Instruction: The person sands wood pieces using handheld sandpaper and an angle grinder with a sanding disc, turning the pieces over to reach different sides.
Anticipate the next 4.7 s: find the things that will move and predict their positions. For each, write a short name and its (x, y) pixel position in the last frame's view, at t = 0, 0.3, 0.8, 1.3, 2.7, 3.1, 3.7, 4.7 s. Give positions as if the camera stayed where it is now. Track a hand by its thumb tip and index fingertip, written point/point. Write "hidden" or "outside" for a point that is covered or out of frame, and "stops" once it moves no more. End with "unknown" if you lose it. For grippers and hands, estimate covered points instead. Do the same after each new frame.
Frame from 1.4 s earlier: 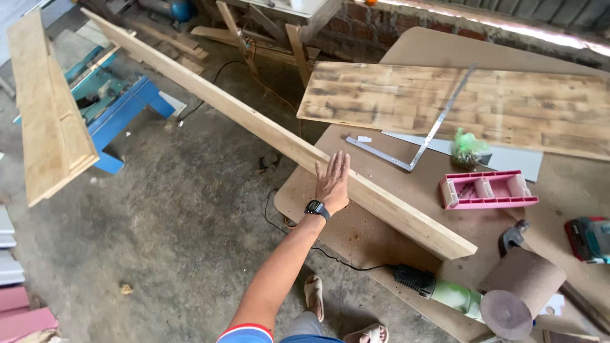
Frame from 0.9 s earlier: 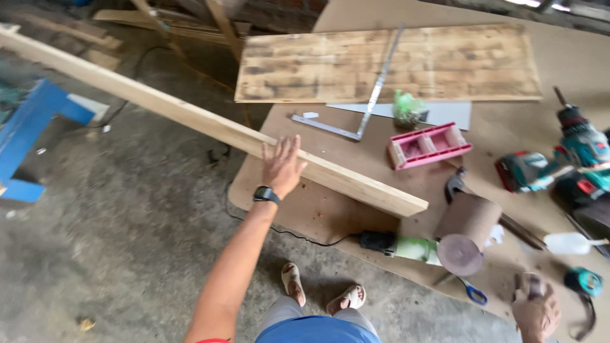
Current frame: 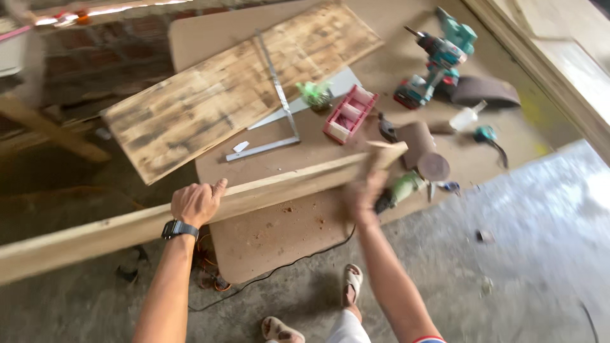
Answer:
long pale wooden plank: (157, 221) (153, 227) (150, 227) (135, 228) (94, 242) (46, 252) (56, 245) outside
wooden sanding block with sandpaper: (376, 160) (408, 148) (372, 168) (317, 178) (381, 160) (354, 169) (332, 176) (199, 208)
left hand: (223, 184)/(207, 207) (232, 196)/(214, 206) (233, 205)/(215, 207) (236, 202)/(215, 202) (224, 204)/(207, 206) (237, 197)/(225, 201) (166, 206)/(168, 202) outside
right hand: (361, 165)/(381, 152) (400, 167)/(395, 139) (367, 173)/(372, 155) (318, 183)/(321, 160) (369, 181)/(373, 175) (354, 163)/(364, 161) (326, 182)/(334, 163) (180, 207)/(200, 194)

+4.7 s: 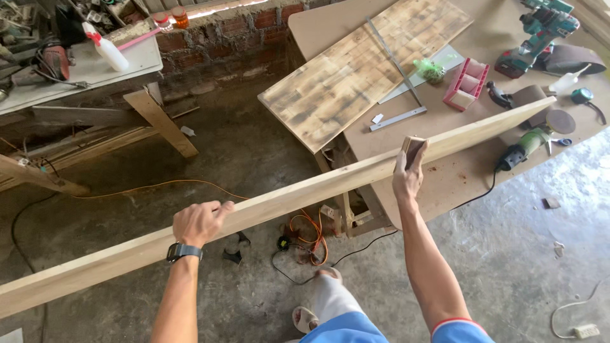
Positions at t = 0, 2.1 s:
wooden sanding block with sandpaper: (412, 152) (382, 169)
left hand: (230, 204)/(218, 218) (225, 226)/(214, 221)
right hand: (389, 155)/(411, 142) (368, 171)/(391, 166)

